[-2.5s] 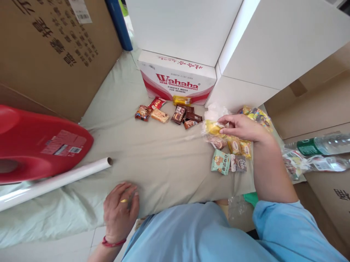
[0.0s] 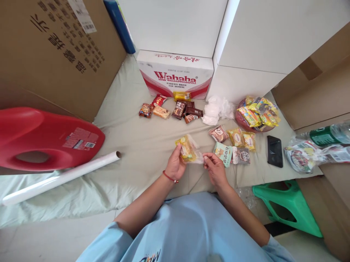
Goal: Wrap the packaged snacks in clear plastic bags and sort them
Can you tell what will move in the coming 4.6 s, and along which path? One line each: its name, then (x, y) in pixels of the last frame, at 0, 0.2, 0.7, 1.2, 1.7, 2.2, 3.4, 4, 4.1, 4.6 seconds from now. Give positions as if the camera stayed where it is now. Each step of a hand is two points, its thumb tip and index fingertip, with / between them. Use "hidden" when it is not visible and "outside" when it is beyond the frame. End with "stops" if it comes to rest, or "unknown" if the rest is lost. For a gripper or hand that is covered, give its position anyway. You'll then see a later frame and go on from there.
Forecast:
yellow snack packet in clear wrap: (185, 148) (182, 147) (187, 157) (183, 160) (179, 156) (184, 156) (210, 145) (210, 141) (210, 140) (208, 145)
left hand: (180, 142)/(187, 142) (176, 141)/(182, 139) (183, 148)/(191, 152) (181, 150)/(185, 153) (174, 147)/(182, 148) (186, 153)/(185, 154) (211, 142)/(207, 133) (224, 153)/(226, 139) (215, 156)/(218, 146) (165, 175)/(168, 176)
right hand: (204, 156)/(203, 156) (210, 152)/(208, 152) (197, 155)/(198, 154) (204, 145)/(203, 146) (190, 156)/(186, 162) (193, 152)/(190, 156) (248, 165)/(245, 165) (247, 148)/(245, 148) (238, 137)/(237, 137) (209, 124)/(209, 125)

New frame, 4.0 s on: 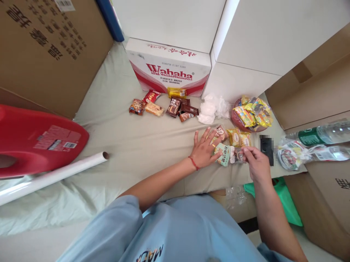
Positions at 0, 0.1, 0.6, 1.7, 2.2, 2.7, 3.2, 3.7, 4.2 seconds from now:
clear plastic wrap sheet: hidden hidden (202, 124) (220, 145) (184, 152) (186, 166) (179, 160) (184, 158) (181, 157)
left hand: (220, 153)/(222, 139) (211, 156)/(214, 146) (159, 177)/(162, 178) (181, 139)/(174, 129) (188, 162)/(186, 165) (184, 175)/(179, 178) (166, 168)/(162, 170) (165, 163)/(159, 160) (193, 169)/(195, 169)
right hand: (243, 148)/(240, 148) (234, 137)/(233, 137) (205, 123)/(205, 124) (234, 152)/(237, 155) (206, 157)/(208, 156) (193, 167)/(196, 168) (206, 159)/(206, 162) (199, 164)/(201, 164) (197, 165)/(197, 165)

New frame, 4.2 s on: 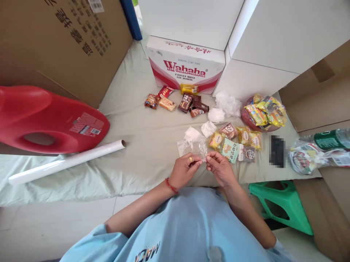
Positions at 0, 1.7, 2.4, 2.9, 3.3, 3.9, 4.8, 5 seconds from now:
clear plastic wrap sheet: (192, 148) (164, 162) (172, 163) (169, 164) (169, 159) (174, 151) (175, 150) (177, 153)
folded whitish plastic wrap: (192, 134) (192, 134) (207, 130) stops
folded whitish plastic wrap: (208, 129) (208, 129) (214, 124) stops
right hand: (207, 157)/(207, 158) (208, 151)/(207, 152) (214, 128)/(214, 123) (172, 148)/(171, 148) (182, 148)/(182, 150) (191, 147)/(192, 150) (208, 150)/(209, 152) (208, 153)/(208, 155)

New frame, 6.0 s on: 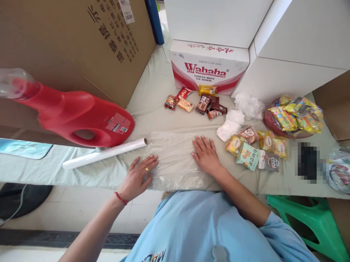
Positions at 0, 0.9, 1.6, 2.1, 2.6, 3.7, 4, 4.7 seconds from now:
clear plastic wrap sheet: (178, 160) (184, 154) (184, 158) (183, 157) (192, 159) (192, 160) stops
pale orange snack packet: (185, 106) (185, 106) (185, 106) (185, 106) (185, 106) (184, 102) (198, 126) (197, 145)
left hand: (151, 175)/(159, 162) (144, 174)/(144, 173) (159, 167)/(153, 167) (143, 165)/(135, 162) (178, 152)/(177, 139) stops
right hand: (193, 153)/(193, 142) (196, 165)/(195, 152) (196, 165)/(195, 153) (197, 165)/(195, 153) (209, 163)/(207, 150) (189, 105)/(188, 98) (200, 124)/(196, 124) (202, 150)/(195, 145)

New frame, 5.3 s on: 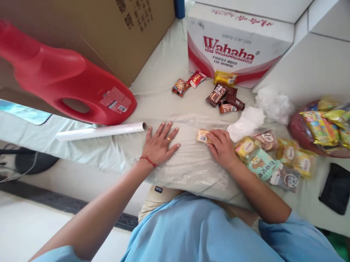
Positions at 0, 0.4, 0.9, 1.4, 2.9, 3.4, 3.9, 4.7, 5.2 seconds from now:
clear plastic wrap sheet: (192, 155) (188, 157) (184, 165) (186, 163) (184, 132) (182, 131) (174, 136) (184, 146) (198, 147)
pale orange snack packet: (205, 136) (204, 139) (193, 149) (193, 149) (190, 147) (192, 148) (190, 147) (189, 148) (191, 145)
left hand: (178, 144)/(179, 128) (178, 144)/(179, 129) (173, 146)/(176, 132) (162, 141)/(161, 130) (164, 137)/(163, 133) (184, 153)/(195, 147) (183, 154)/(194, 148) (175, 142)/(169, 143) (195, 156)/(198, 150)
right hand: (209, 143)/(204, 134) (207, 148)/(204, 135) (203, 177)/(202, 162) (213, 176)/(208, 173) (195, 146)/(190, 141) (197, 129)/(195, 124) (189, 140)/(186, 138) (193, 162)/(186, 151) (200, 163)/(192, 156)

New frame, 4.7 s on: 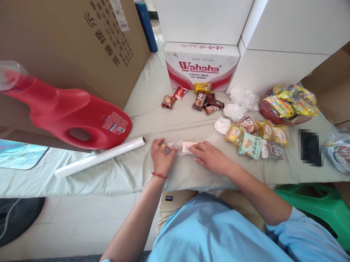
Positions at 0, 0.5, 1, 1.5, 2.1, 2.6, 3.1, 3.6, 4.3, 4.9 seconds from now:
clear plastic wrap sheet: (185, 148) (197, 145) (196, 147) (183, 143) (211, 140) (238, 134) (263, 129) stops
pale orange snack packet: (189, 148) (190, 145) (191, 145) (184, 143) (211, 140) (238, 134) (263, 129) stops
folded whitish plastic wrap: (222, 125) (222, 125) (222, 125) (222, 125) (222, 125) (222, 125) (222, 125) (219, 152) (214, 165) (220, 167)
left hand: (176, 147)/(170, 150) (196, 153)/(198, 148) (195, 159)/(197, 148) (195, 168)/(198, 160) (180, 170)/(184, 166) (181, 170)/(185, 165) (181, 170)/(184, 166) (192, 169)/(193, 165) (213, 165)/(209, 170) (204, 168)/(201, 176)
right hand: (196, 159)/(187, 151) (202, 158)/(194, 154) (209, 146)/(210, 146) (179, 145)/(183, 140) (215, 143)/(213, 136) unknown

